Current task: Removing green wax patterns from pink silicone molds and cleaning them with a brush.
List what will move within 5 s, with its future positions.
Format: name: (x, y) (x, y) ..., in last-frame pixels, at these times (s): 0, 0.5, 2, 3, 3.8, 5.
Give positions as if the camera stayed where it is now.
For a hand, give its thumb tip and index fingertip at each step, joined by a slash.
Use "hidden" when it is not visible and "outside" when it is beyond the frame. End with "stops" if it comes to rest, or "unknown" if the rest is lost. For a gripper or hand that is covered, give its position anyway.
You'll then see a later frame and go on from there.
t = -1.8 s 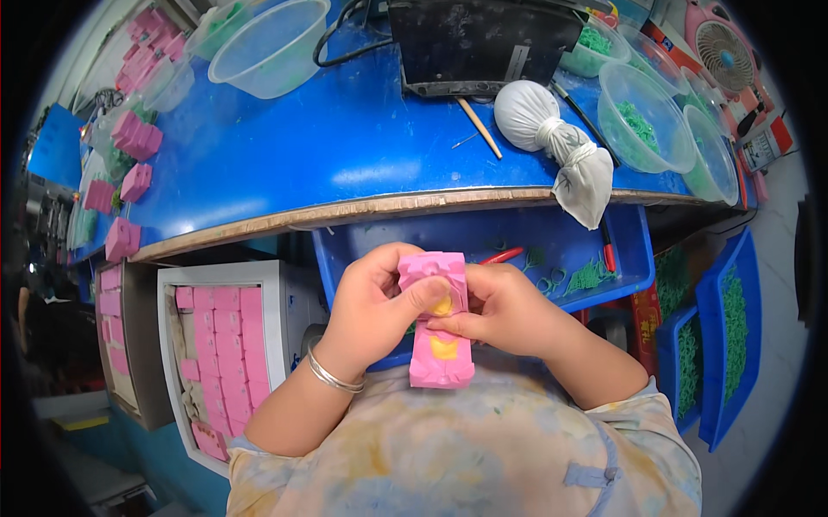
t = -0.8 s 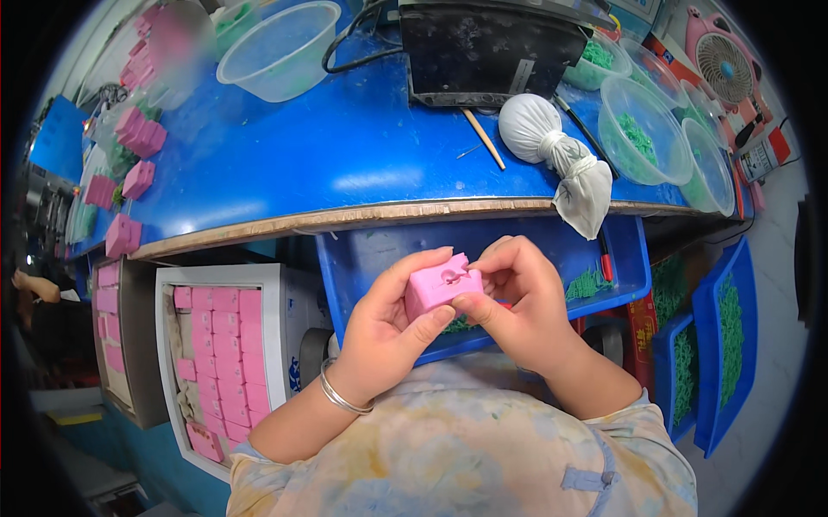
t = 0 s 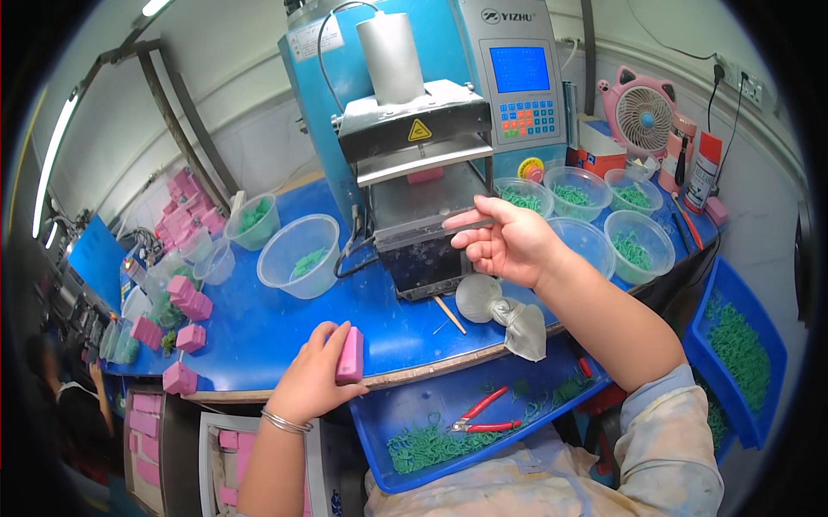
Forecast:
pink silicone mold: (349, 354) (329, 340) (424, 375) hidden hidden hidden
pink silicone mold: (424, 174) (454, 271) (326, 338) (336, 337) (334, 340) (228, 458)
clear plastic plate: (427, 213) (439, 333) (435, 422) (430, 224) (430, 218) hidden
left hand: (365, 393)/(346, 326) (369, 379)/(299, 299) (364, 397)/(334, 360) (348, 343)/(309, 307) (342, 341)/(293, 308) (216, 457)/(216, 462)
right hand: (482, 197)/(450, 223) (505, 365)/(461, 325) (496, 450)/(452, 427) (481, 207)/(468, 230) (463, 201)/(456, 230) (427, 348)/(431, 352)

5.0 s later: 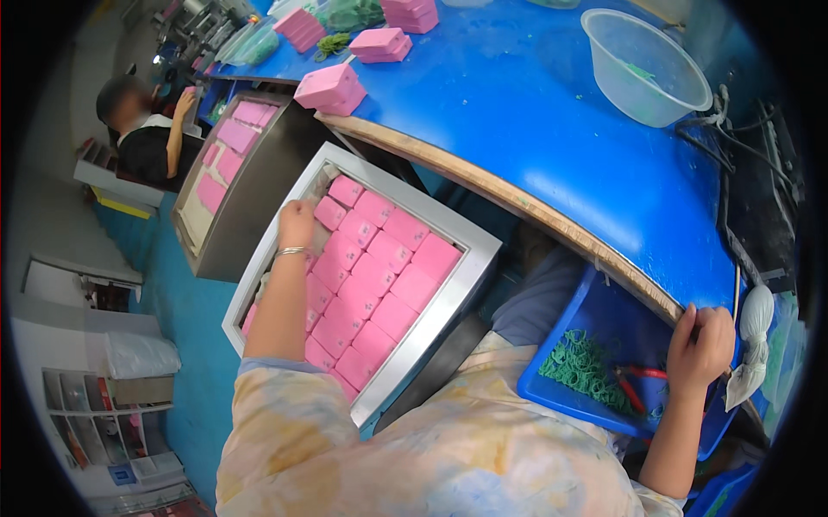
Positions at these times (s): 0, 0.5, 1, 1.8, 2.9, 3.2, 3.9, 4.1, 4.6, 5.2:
pink silicone mold with center hole: hidden (298, 241) (639, 404) (613, 341) (615, 352) (618, 373) (614, 391) (617, 392) (643, 368) (636, 401)
small pink and yellow mold insert: hidden hidden hidden (704, 347) (725, 296) stops
green wax ring pattern: hidden hidden hidden hidden (639, 321) (628, 338) (631, 386) (632, 384) (637, 390) (641, 396)
left hand: (313, 199)/(307, 202) (306, 239)/(280, 226) (618, 425)/(667, 396) (626, 347)/(648, 309) (632, 274)/(656, 311) (622, 278)/(647, 330) (628, 310)/(657, 361) (627, 311)/(653, 351) (647, 389)/(651, 357) (664, 359)/(666, 353)
right hand: (694, 305)/(698, 318) (689, 310)/(696, 321) (617, 412)/(634, 355) (716, 350)/(683, 372) (604, 429)/(623, 418) (636, 402)/(677, 357) (655, 372)/(641, 383) (661, 387)/(671, 364) (612, 434)/(634, 424) (640, 417)/(655, 403)

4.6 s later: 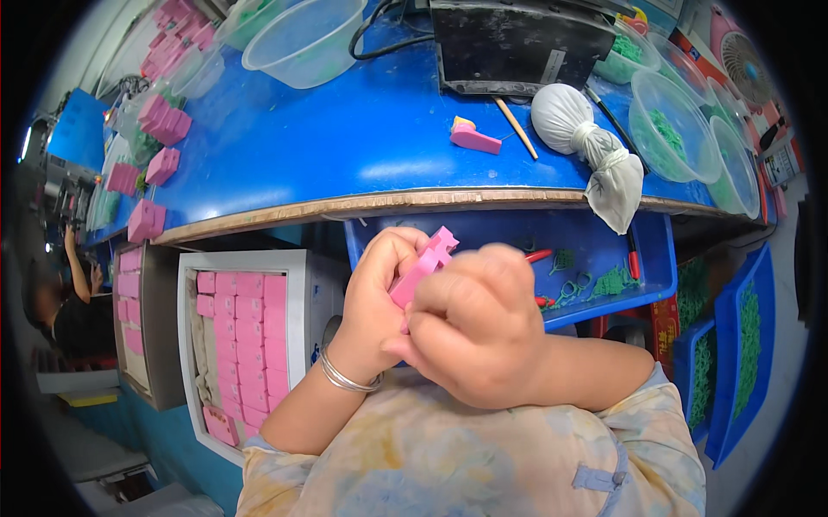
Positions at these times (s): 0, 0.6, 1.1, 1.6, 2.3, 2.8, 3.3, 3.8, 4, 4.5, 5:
pink silicone mold with center hole: (422, 268) (423, 302) (423, 296) (398, 223) (377, 150) stops
green wax ring pattern: (411, 293) (417, 295) (431, 295) (489, 221) (439, 251) (431, 269) (442, 278) (452, 293) (451, 298) (449, 298) (451, 291)
left hand: (452, 283)/(428, 252) (383, 248)/(433, 238) (387, 274)/(428, 249) (426, 229)/(376, 169) (466, 283)/(472, 244) (439, 278)/(441, 262) (450, 298)/(460, 281) (460, 311)/(467, 292) (460, 311)/(467, 296) (459, 310)/(462, 295) (462, 309)/(469, 293)
right hand: (416, 348)/(423, 327) (448, 314)/(445, 292) (464, 311)/(446, 282) (516, 234)/(511, 217) (467, 265)/(468, 273) (453, 282)/(451, 288) (484, 273)/(471, 255) (474, 305)/(467, 287) (474, 307)/(472, 295) (480, 313)/(479, 295) (477, 308)/(471, 296)

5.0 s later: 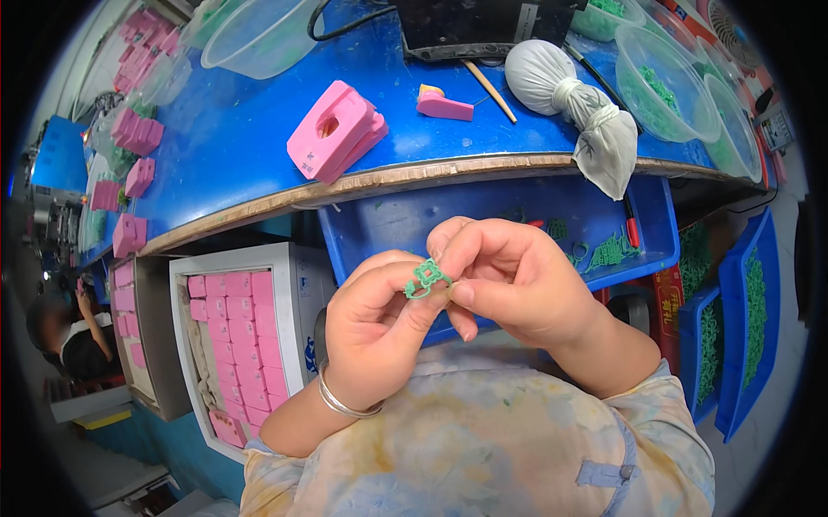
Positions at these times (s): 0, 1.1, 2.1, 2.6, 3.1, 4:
green wax ring pattern: (427, 278) (424, 272) (445, 266) (451, 282) (458, 286) (461, 233)
left hand: (441, 296)/(448, 279) (435, 294)/(447, 277) (419, 286)/(417, 273) (431, 301)/(433, 279) (432, 308)/(446, 291) outside
right hand: (456, 296)/(448, 282) (456, 282)/(437, 274) (453, 283)/(460, 276) (452, 284)/(457, 279) (452, 277)/(447, 272) (457, 242)/(455, 241)

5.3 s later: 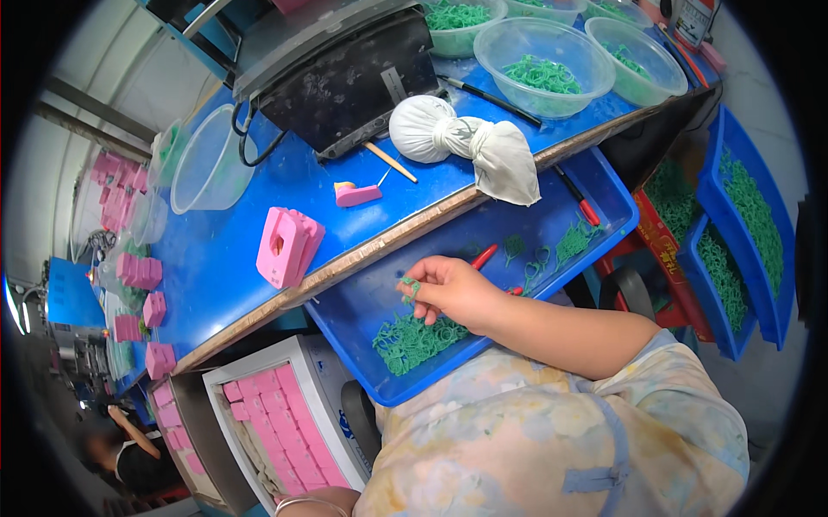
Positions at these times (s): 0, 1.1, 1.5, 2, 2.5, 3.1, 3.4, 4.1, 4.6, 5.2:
pink silicone mold with center hole: (288, 247) (328, 332) (325, 359) (316, 362) (325, 360) (327, 359) (326, 361) (332, 361) (329, 363) (341, 356)
left hand: outside (355, 354)/(338, 285) (263, 362)/(348, 322) (278, 389)/(359, 329) (303, 381)/(368, 320) (304, 378)/(368, 318) (290, 381)/(367, 331) (284, 373)/(370, 329) (286, 372)/(374, 332) (318, 360)/(370, 306)
right hand: (400, 286)/(401, 289) (401, 380)/(374, 322) (400, 381)/(412, 366) (376, 362)/(397, 340) (385, 365)/(405, 342) (389, 364)/(408, 344) (391, 362)/(410, 342) (395, 369)/(407, 337) (396, 373)/(417, 342) (388, 350)/(401, 331)

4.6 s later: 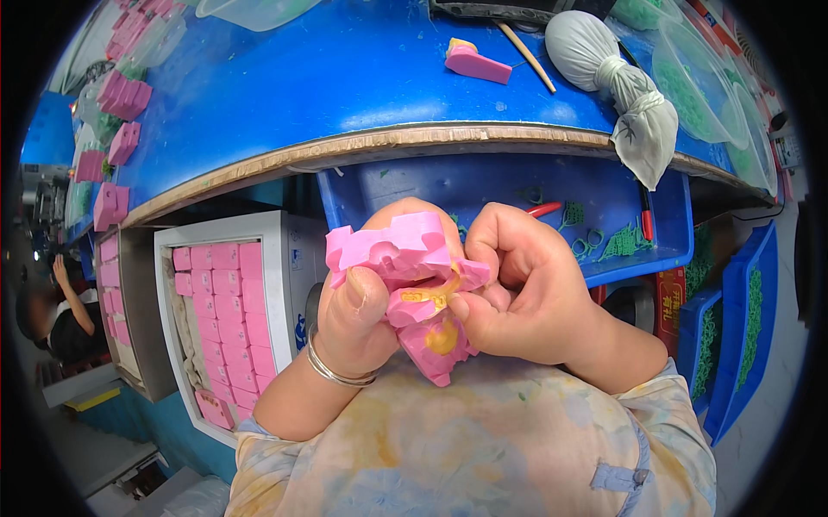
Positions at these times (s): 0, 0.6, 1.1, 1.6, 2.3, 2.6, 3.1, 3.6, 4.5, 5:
pink silicone mold with center hole: (409, 284) (422, 275) (413, 277) (420, 293) (392, 275) (387, 280) (383, 278) (388, 268) (409, 280) (408, 280)
left hand: (308, 277)/(439, 246) (377, 269)/(442, 208) (335, 287)/(428, 207) (373, 307)/(479, 219) (286, 300)/(438, 229) (283, 341)/(426, 229) (267, 321)/(424, 232) (277, 290)/(431, 225) (431, 346)/(458, 219) (437, 313)/(455, 225)
right hand: (447, 313)/(491, 281) (448, 278)/(473, 259) (483, 267)/(491, 260) (488, 260)/(485, 246) (454, 337)/(457, 314) (445, 333)/(445, 308) (443, 333)/(441, 316) (441, 326)/(444, 312) (447, 330)/(461, 320) (442, 332)/(455, 322)

